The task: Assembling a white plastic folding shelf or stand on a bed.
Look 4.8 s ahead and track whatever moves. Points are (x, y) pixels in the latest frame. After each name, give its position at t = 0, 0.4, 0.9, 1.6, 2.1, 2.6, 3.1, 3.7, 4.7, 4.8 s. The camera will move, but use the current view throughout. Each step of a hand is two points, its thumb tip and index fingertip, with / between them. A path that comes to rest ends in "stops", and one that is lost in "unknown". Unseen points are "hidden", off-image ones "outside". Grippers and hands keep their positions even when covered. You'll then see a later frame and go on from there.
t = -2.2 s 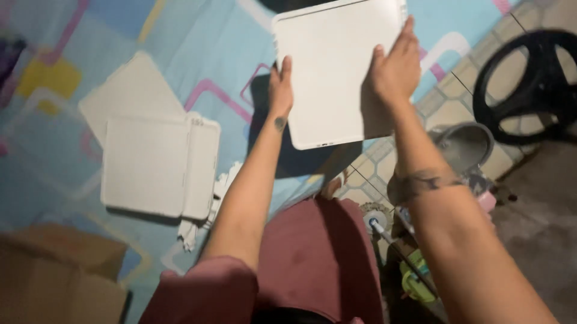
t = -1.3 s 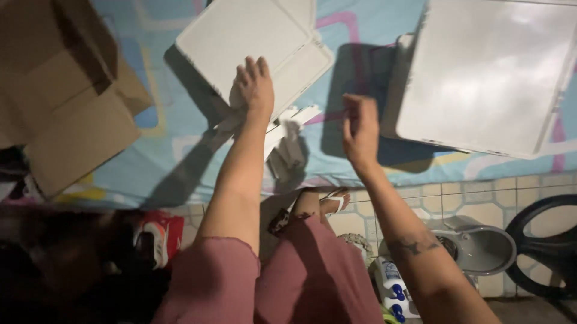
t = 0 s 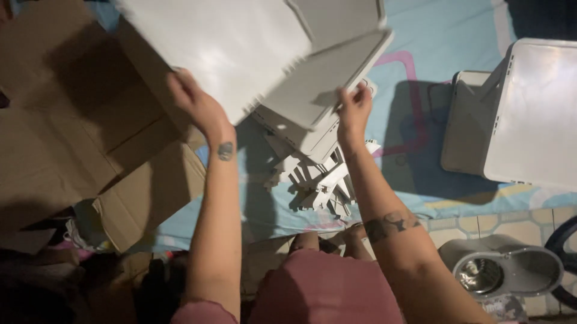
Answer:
white square plastic tray panel: (216, 40) (235, 28) (255, 16) (288, 12) (316, 31) (323, 50) (354, 82) (438, 69) (555, 90) (540, 76)
white square plastic tray panel: (325, 81) (476, 79) (381, 104) (264, 51) stops
white square plastic panel: hidden hidden hidden (499, 84) (382, 114) (327, 132) (352, 142) (339, 87) stops
left hand: (184, 70)/(195, 70) (191, 55)/(179, 53) (216, 52)/(215, 50) (241, 40)/(237, 39) (257, 53)/(256, 52) (260, 65)/(267, 64) (295, 77)/(296, 85) (336, 75)/(332, 66) (462, 67)/(451, 47) (452, 48)/(445, 27)
right hand: (341, 88)/(350, 80) (467, 88)/(486, 78) (341, 127)/(341, 123) (512, 101)/(540, 91) (414, 131)/(420, 131) (358, 115)/(352, 118) (383, 135)/(381, 130) (493, 150)/(510, 136) outside (567, 154)/outside

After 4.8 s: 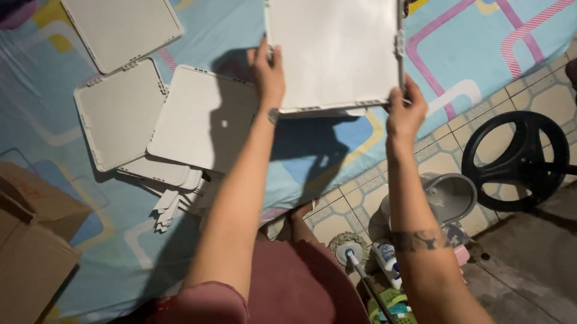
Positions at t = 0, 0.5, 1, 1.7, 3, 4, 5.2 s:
white square plastic tray panel: (335, 43) (291, 22) (340, 30) (331, 31) (292, 101) stops
white X-shaped plastic leg: hidden hidden hidden hidden (244, 176) (276, 176) (346, 150)
left hand: (279, 48)/(267, 34) (215, 9)/outside (284, 40)/(272, 27) (324, 90)/(321, 88) (247, 159)/(234, 118) (228, 162)/(231, 144) (321, 148)/(317, 145)
right hand: (396, 88)/(405, 75) (367, 26)/(369, 11) (422, 44)/(424, 30) (407, 41)/(427, 13) (243, 188)/(257, 175) (292, 197)/(295, 172) (340, 194)/(320, 194)

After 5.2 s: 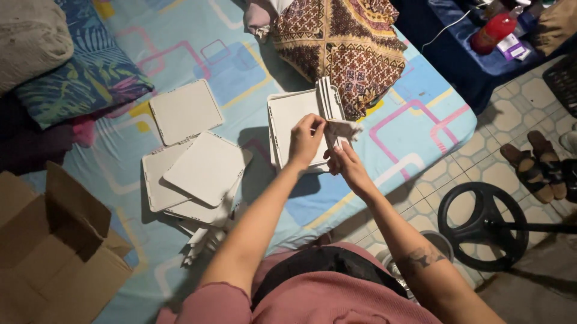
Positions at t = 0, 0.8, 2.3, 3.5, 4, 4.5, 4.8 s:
white X-shaped plastic leg: (335, 124) (380, 110) (353, 142) (334, 107) (383, 101) (379, 84) (377, 79)
white X-shaped plastic leg: hidden hidden (253, 201) (258, 161) stops
left hand: (325, 124)/(323, 124) (326, 113)/(315, 124) (239, 205)/(242, 200) (295, 110)/(299, 111) (336, 106)/(324, 86) (347, 107)/(328, 70) (347, 108)/(328, 71)
right hand: (335, 147)/(326, 152) (375, 131)/(381, 133) (359, 156)/(354, 160) (359, 131)/(361, 114) (379, 97)/(374, 91) (370, 80)/(370, 73) (371, 78)/(371, 71)

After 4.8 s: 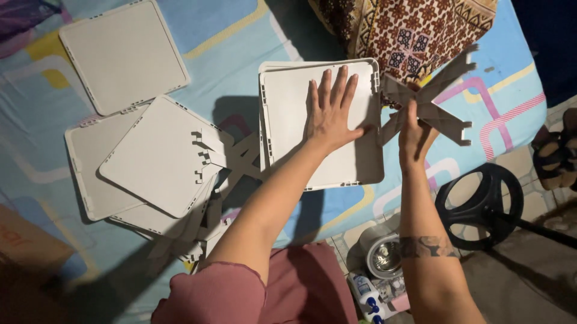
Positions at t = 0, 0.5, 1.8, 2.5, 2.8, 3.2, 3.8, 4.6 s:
white square plastic tray panel: (322, 126) (325, 128) (397, 132) (404, 117) (407, 109) (408, 105) stops
white X-shaped plastic leg: (422, 103) (414, 102) (497, 138) (486, 135) (488, 131) (476, 134) (493, 120) (473, 115)
left hand: (366, 131)/(353, 74) (373, 131)/(351, 76) (385, 112)/(373, 77) (429, 169)/(431, 120) (427, 165)/(433, 112) (418, 163)/(431, 109) (424, 128)/(422, 92) (436, 104)/(431, 71)
right hand: (413, 101)/(415, 87) (402, 106)/(402, 87) (479, 127)/(489, 116) (481, 122)/(475, 119) (486, 118)/(472, 130) (472, 123)/(470, 122) (494, 120)/(495, 111) (453, 143)/(477, 152)

